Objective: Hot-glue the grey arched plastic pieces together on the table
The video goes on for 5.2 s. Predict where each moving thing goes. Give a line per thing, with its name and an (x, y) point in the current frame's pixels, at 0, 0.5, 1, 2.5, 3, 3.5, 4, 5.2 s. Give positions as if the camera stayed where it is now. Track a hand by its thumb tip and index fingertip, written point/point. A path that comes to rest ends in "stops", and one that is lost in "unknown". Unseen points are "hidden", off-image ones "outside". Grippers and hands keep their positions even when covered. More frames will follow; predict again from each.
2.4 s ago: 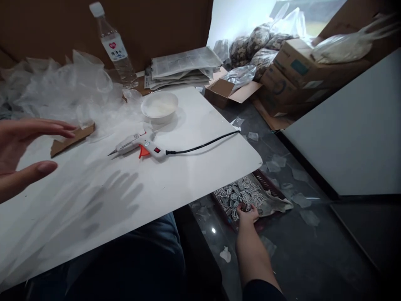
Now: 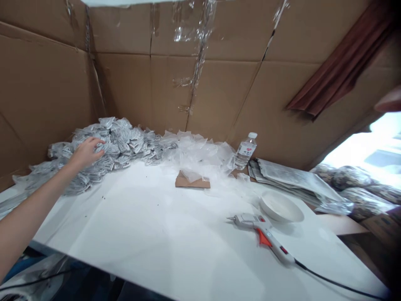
bunch of bagged grey pieces: hidden hidden hidden hidden (135, 136) (142, 139) (165, 160) (165, 164)
left hand: (106, 149)/(104, 143) (116, 152)/(115, 147) (139, 164)/(143, 158) (139, 150)/(138, 134) (138, 146)/(140, 137) (139, 145)/(143, 135) (167, 167)/(167, 155) (166, 161)/(166, 161)

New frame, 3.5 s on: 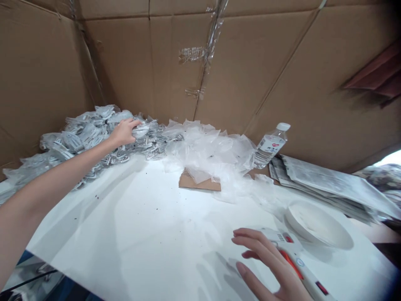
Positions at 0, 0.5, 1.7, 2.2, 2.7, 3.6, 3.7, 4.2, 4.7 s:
bunch of bagged grey pieces: (140, 130) (166, 157) (166, 162) (152, 157) (139, 172) (153, 185) (150, 182) stops
small clear plastic bag: hidden hidden (157, 200) (158, 200) (191, 176) hidden hidden hidden hidden
left hand: (137, 137)/(142, 125) (168, 166)/(168, 150) (166, 159)/(167, 157) (154, 151)/(157, 151) (150, 170)/(150, 167) (160, 181)/(164, 181) (155, 176)/(159, 177) (151, 175)/(155, 176) unknown
right hand: (240, 262)/(233, 241) (213, 262)/(204, 251) (149, 214)/(162, 203) (167, 206)/(167, 207) (190, 153)/(187, 158) (182, 191)/(185, 185) (191, 195)/(193, 189) (187, 195)/(189, 187) (195, 212)/(201, 215)

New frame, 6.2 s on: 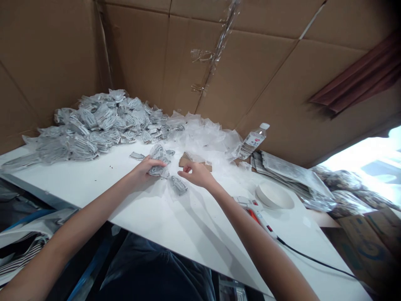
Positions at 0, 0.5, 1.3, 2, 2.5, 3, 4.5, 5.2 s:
small clear plastic bag: (179, 182) (174, 180) (188, 170) hidden hidden hidden hidden hidden
small clear plastic bag: hidden hidden hidden hidden hidden (171, 170) (164, 183) (199, 136)
left hand: (167, 165)/(166, 157) (162, 156)/(164, 158) (166, 163)/(164, 157) (169, 167)/(167, 158) (165, 151)/(168, 158) (167, 156)/(169, 158) (160, 152)/(161, 153) (159, 152)/(160, 153)
right hand: (180, 173)/(185, 174) (166, 184)/(170, 178) (192, 157)/(193, 162) (178, 157)/(179, 161) (167, 165)/(169, 164) (172, 172)/(174, 171) (162, 176)/(158, 178) (208, 131)/(206, 133)

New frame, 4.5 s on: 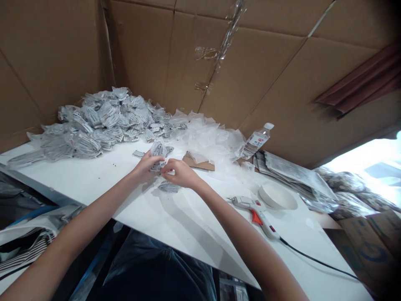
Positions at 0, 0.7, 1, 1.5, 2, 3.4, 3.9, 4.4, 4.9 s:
bunch of bagged grey pieces: (157, 157) (158, 158) (160, 160) (162, 164) (159, 164) (158, 158) (160, 159) (161, 163) (161, 167)
small clear plastic bag: (167, 181) (202, 136) (198, 133) hidden hidden hidden hidden hidden hidden
small clear plastic bag: hidden hidden hidden (168, 159) (174, 155) (183, 171) (210, 128) hidden hidden
left hand: (163, 151)/(164, 152) (162, 150)/(163, 152) (166, 153)/(167, 155) (170, 159)/(172, 158) (164, 149)/(167, 154) (161, 148)/(162, 150) (162, 149)/(164, 151) (166, 151)/(170, 151) (170, 164)/(171, 151)
right hand: (165, 175)/(162, 177) (211, 130)/(210, 132) (202, 126)/(200, 130) (168, 153)/(164, 153) (181, 148)/(181, 150) (179, 160)/(184, 162) (213, 121)/(212, 126) (172, 156)/(171, 152) (175, 158)/(176, 154)

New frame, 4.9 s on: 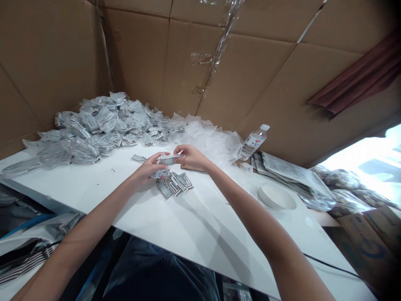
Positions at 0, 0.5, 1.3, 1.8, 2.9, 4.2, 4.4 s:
small clear plastic bag: (167, 160) (167, 161) (174, 167) (193, 152) hidden hidden hidden
small clear plastic bag: hidden hidden (154, 167) (156, 164) (161, 167) (213, 116) (212, 123)
grey arched plastic piece: (138, 158) (138, 158) (138, 158) (138, 158) (138, 158) (143, 159) (146, 164)
left hand: (169, 168)/(170, 155) (171, 166)/(170, 158) (162, 153)/(161, 152) (159, 150)/(159, 150) (162, 156)/(161, 150) (146, 161)/(146, 155) (148, 167)/(148, 157)
right hand: (174, 162)/(175, 157) (173, 160)/(174, 159) (176, 158)/(177, 159) (188, 140)/(188, 142) (165, 163)/(167, 165) (218, 114)/(216, 117) (219, 119)/(217, 121)

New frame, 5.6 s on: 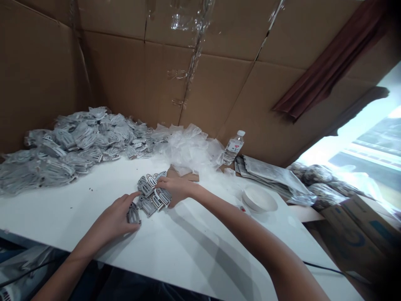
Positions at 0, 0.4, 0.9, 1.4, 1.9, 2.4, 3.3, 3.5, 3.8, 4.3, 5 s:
grey arched plastic piece: (133, 214) hidden hidden hidden (129, 225) stops
grey arched plastic piece: hidden hidden (148, 221) (152, 223) (158, 224) (158, 229) (147, 221) stops
grey arched plastic piece: hidden hidden hidden hidden hidden (167, 213) (159, 230) stops
grey arched plastic piece: hidden hidden (165, 224) (168, 221) (174, 225) (175, 233) stops
grey arched plastic piece: hidden hidden hidden hidden hidden hidden (181, 204) (194, 222) (187, 225) stops
grey arched plastic piece: hidden hidden hidden hidden hidden hidden (143, 188) (126, 198) (121, 213) (120, 214) (119, 216)
grey arched plastic piece: hidden hidden hidden hidden hidden hidden (167, 196) (167, 196) (167, 196) (166, 195) (183, 198)
left hand: (138, 221)/(141, 194) (149, 215)/(146, 191) (146, 235)/(154, 201) (167, 233)/(168, 210) (166, 235)/(167, 204) (163, 244)/(168, 202) (143, 198)/(146, 174) (130, 210)/(138, 180) (119, 225)/(136, 192) (113, 225)/(135, 194) (149, 190)/(152, 174)

